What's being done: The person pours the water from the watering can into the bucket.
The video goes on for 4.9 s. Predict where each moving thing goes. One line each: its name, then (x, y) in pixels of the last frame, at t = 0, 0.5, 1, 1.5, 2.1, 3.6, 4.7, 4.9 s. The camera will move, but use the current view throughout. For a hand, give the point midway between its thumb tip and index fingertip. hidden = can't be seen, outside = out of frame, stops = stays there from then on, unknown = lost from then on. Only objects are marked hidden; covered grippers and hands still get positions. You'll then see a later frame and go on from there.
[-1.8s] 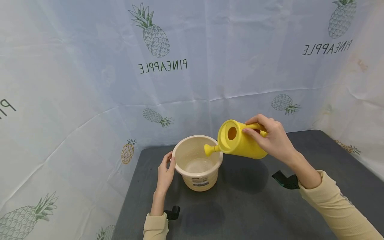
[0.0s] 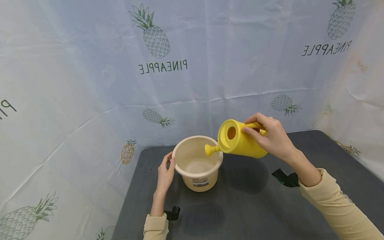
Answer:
right hand: (246, 130) (246, 130) (246, 130) (245, 130) (243, 129) (238, 129) stops

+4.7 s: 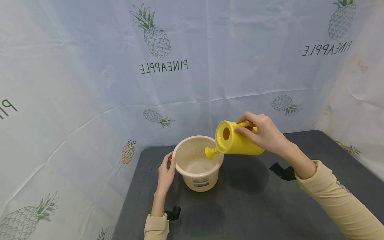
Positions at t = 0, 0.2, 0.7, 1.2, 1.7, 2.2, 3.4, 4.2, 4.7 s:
right hand: (238, 130) (238, 130) (238, 131) (238, 130) (236, 130) (236, 131) (236, 131) (242, 133) (251, 136)

